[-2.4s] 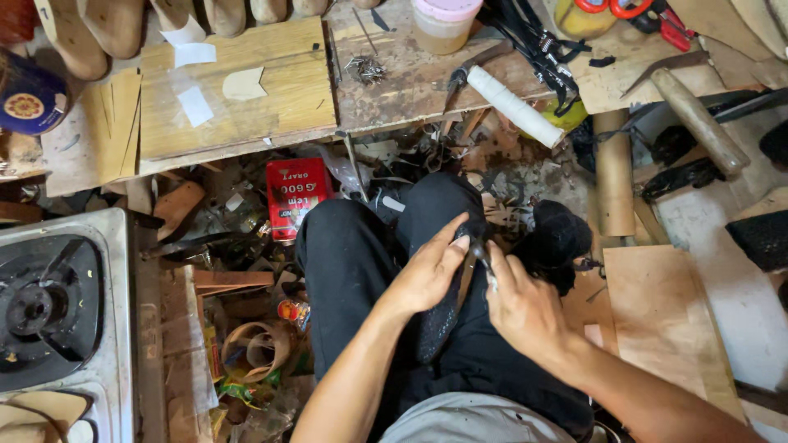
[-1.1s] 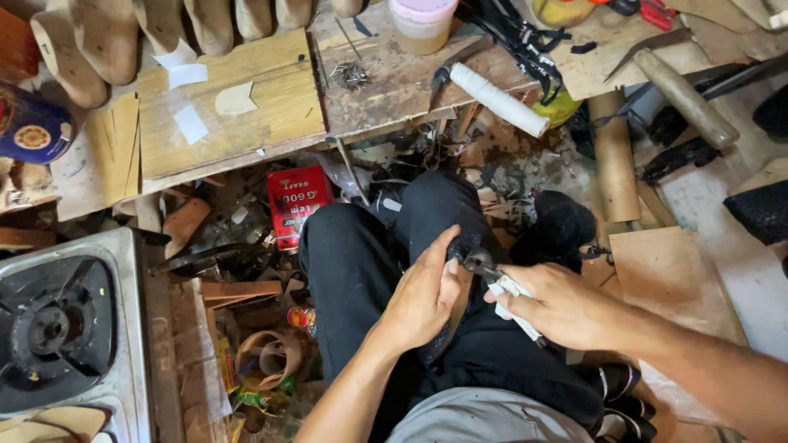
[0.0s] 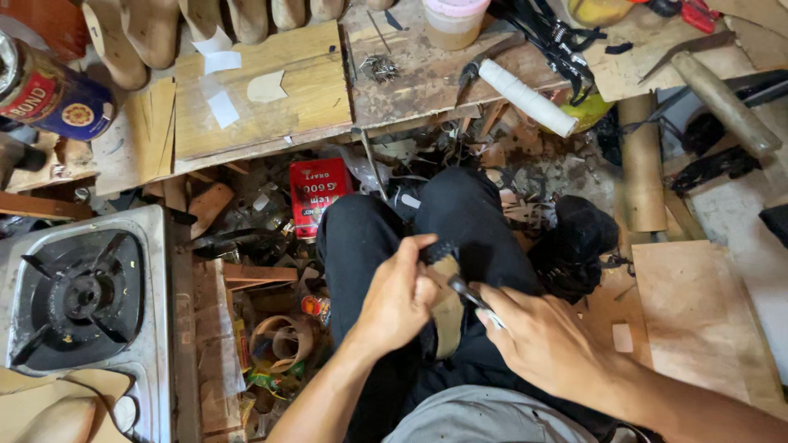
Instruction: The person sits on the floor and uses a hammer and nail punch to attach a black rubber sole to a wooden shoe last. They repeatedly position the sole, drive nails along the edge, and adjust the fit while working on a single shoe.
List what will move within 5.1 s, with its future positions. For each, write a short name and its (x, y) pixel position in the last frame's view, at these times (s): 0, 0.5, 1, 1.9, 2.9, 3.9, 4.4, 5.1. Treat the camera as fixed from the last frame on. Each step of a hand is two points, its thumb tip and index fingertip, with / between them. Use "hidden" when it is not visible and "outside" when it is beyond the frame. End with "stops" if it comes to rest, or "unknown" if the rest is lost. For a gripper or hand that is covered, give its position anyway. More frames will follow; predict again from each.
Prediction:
black mesh shoe on wooden last: (443, 299) (438, 278) (440, 264) (440, 269) (435, 269) (426, 279) (433, 286) (455, 286)
pincers with white-wrapped handles: (478, 305) (487, 352) (487, 352) (487, 352) (487, 352) (480, 354) (513, 287) (519, 309)
hammer with white-wrapped handle: (515, 91) (515, 91) (601, 79) (545, 257) (467, 191) (500, 82) stops
left hand: (422, 279)/(429, 240) (421, 215)/(437, 208) (392, 183)/(445, 189) (375, 186)/(443, 183) (375, 178)/(435, 169) (415, 240)/(407, 206) (432, 266)/(425, 230) (469, 294)/(452, 247)
right hand: (482, 318)/(476, 289) (496, 176)/(501, 150) (542, 124)/(566, 115) (470, 254)/(471, 241) (476, 218)/(484, 190) (489, 364)/(478, 343) (536, 301)/(539, 281) (528, 332)/(500, 324)

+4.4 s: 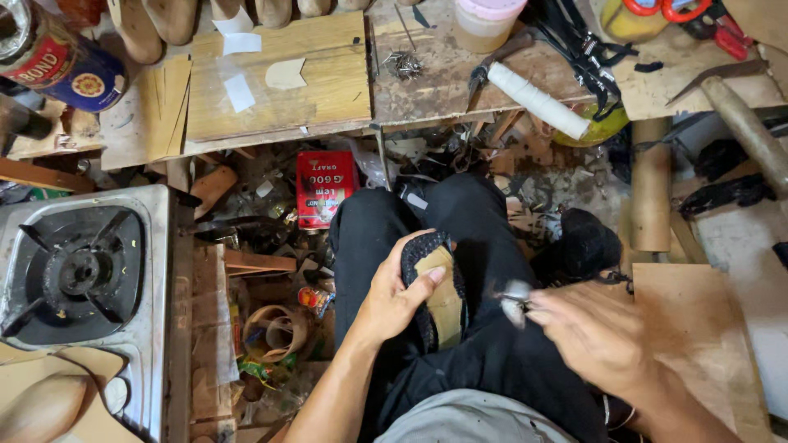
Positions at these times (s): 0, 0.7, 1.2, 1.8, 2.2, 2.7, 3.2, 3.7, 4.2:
black mesh shoe on wooden last: (438, 293) (462, 296) (489, 307) (425, 245) (406, 251) (425, 264) (413, 260) (413, 269) (410, 275)
pincers with white-wrapped handles: (522, 303) (525, 325) (558, 319) (477, 248) (434, 260) (479, 300) (453, 269) (454, 293) (460, 297)
left hand: (439, 272)/(435, 235) (476, 304)/(463, 256) (502, 321)/(494, 270) (434, 257)/(418, 199) (380, 246)/(389, 218) (433, 282)/(420, 240) (398, 272)/(401, 227) (402, 270)/(400, 238) (414, 293)/(406, 239)
right hand: (542, 318)/(547, 298) (531, 347)/(502, 337) (557, 336)/(532, 299) (493, 266)/(463, 217) (457, 271)/(424, 228) (498, 308)/(470, 293) (477, 278)/(444, 236) (454, 305)/(442, 278) (472, 307)/(447, 264)

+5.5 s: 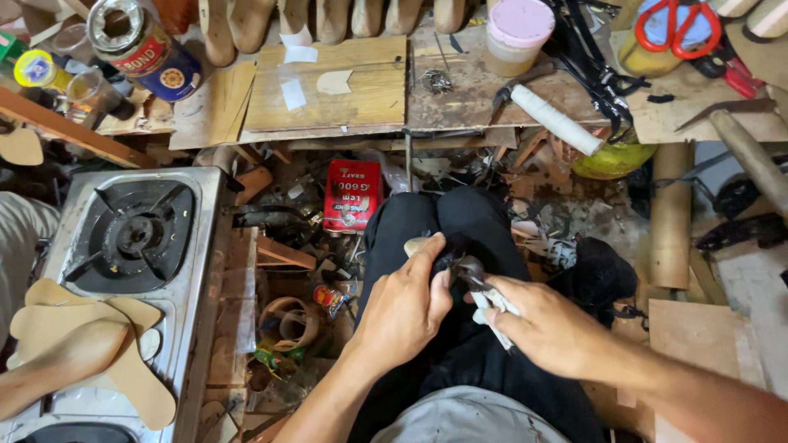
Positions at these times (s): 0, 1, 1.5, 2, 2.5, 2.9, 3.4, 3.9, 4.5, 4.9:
pincers with white-wrapped handles: (489, 300) (482, 305) (447, 299) (477, 329) (470, 313) (460, 328) (472, 318) (458, 313) (458, 336) (455, 320)
left hand: (444, 278)/(438, 239) (446, 296)/(438, 253) (423, 278)/(423, 243) (432, 311)/(427, 264) (425, 298)/(426, 254) (411, 306)/(414, 267) (423, 317)/(421, 270) (415, 293)/(418, 254) (407, 306)/(408, 268) (408, 307)/(409, 270)
right hand: (485, 314)/(471, 293) (495, 329)/(473, 285) (455, 319)/(448, 273) (485, 340)/(464, 337) (473, 327)/(454, 291) (457, 341)/(440, 310) (477, 334)/(476, 343) (455, 326)/(448, 310) (454, 339)/(438, 340) (458, 335)/(450, 333)

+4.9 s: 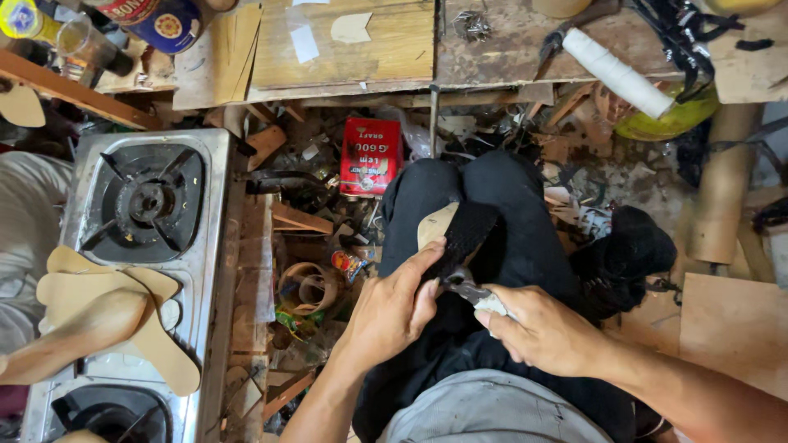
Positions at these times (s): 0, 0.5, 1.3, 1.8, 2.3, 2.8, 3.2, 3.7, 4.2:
black mesh shoe on wooden last: (456, 239) (456, 243) (445, 247) (455, 266) (484, 250) (486, 255) (490, 247) (488, 245) (483, 241)
pincers with white-wrapped handles: (483, 299) (482, 291) (495, 283) (467, 336) stops
hammer with white-wrapped handle: (607, 68) (607, 68) (607, 68) (607, 68) (596, 60) (573, 223) (549, 198) (644, 172) (584, 103)
left hand: (433, 287)/(436, 248) (426, 266)/(431, 239) (409, 261)/(417, 230) (440, 200)/(437, 191) (503, 155)/(507, 165) (505, 167)/(510, 172) (476, 136)/(512, 163) (479, 137)/(515, 164) (477, 129)/(514, 156)
right hand: (486, 317)/(477, 313) (485, 310)/(479, 291) (470, 293)/(461, 287) (539, 208)/(549, 186) (592, 74)/(601, 36) (566, 254)/(571, 224) (554, 230)/(559, 213) (605, 202)/(602, 198) (578, 131)/(599, 98)

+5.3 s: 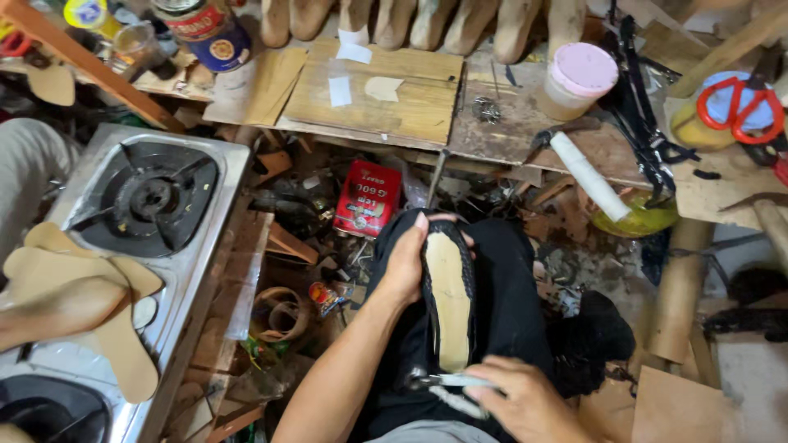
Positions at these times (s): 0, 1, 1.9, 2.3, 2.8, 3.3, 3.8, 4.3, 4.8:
black mesh shoe on wooden last: (449, 298) (482, 297) (490, 366) (470, 346) (477, 348) (478, 349) (472, 349) (468, 349) (485, 354)
pincers with white-wrapped handles: (453, 388) (509, 407) stops
left hand: (422, 211)/(459, 215) (409, 221)/(452, 200) (465, 281)/(468, 260) (484, 355)/(489, 275) (496, 343)/(494, 278) (501, 336)/(495, 276) (489, 348)/(492, 280) (484, 341)/(493, 285) (454, 373)/(444, 365)
right hand: (471, 390)/(464, 376) (495, 364)/(526, 322) (494, 418)/(528, 339) (486, 327)/(498, 276) (514, 317)/(514, 296) (517, 302)/(521, 291) (494, 334)/(499, 296) (486, 333)/(496, 302) (503, 374)/(514, 335)

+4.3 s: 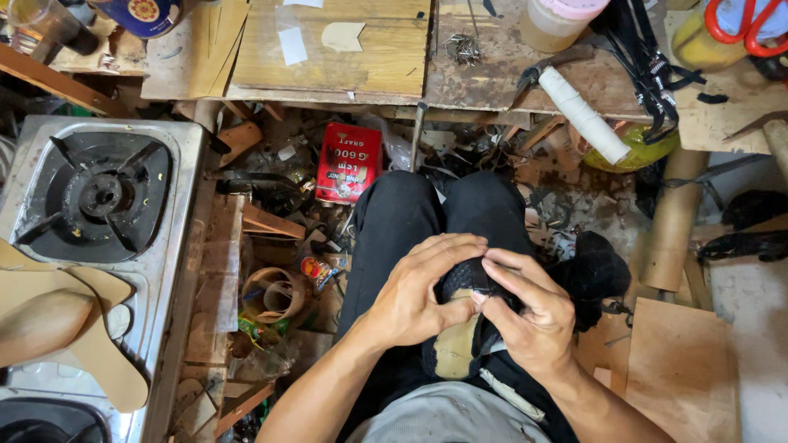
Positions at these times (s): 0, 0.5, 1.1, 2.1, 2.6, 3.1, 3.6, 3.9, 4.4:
black mesh shoe on wooden last: (461, 315) (478, 319) (467, 317) (430, 277) (453, 230) stops
pincers with white-wrapped handles: (505, 386) (505, 386) (505, 386) (491, 361) (496, 336) (468, 312) (455, 274) stops
left hand: (476, 306)/(482, 247) (448, 342)/(437, 335) (465, 334)/(475, 255) (423, 246)/(408, 190) (406, 263)/(392, 237) (413, 261)/(416, 231) (413, 262)/(419, 233) (411, 266)/(419, 235) (423, 276)/(417, 238)
right hand: (479, 296)/(486, 263) (498, 336)/(507, 297) (485, 325)/(487, 288) (493, 383)/(493, 337) (498, 350)/(496, 321) (447, 325)/(443, 297) (457, 286)/(457, 260) (460, 291)/(464, 265) (460, 291)/(463, 284)

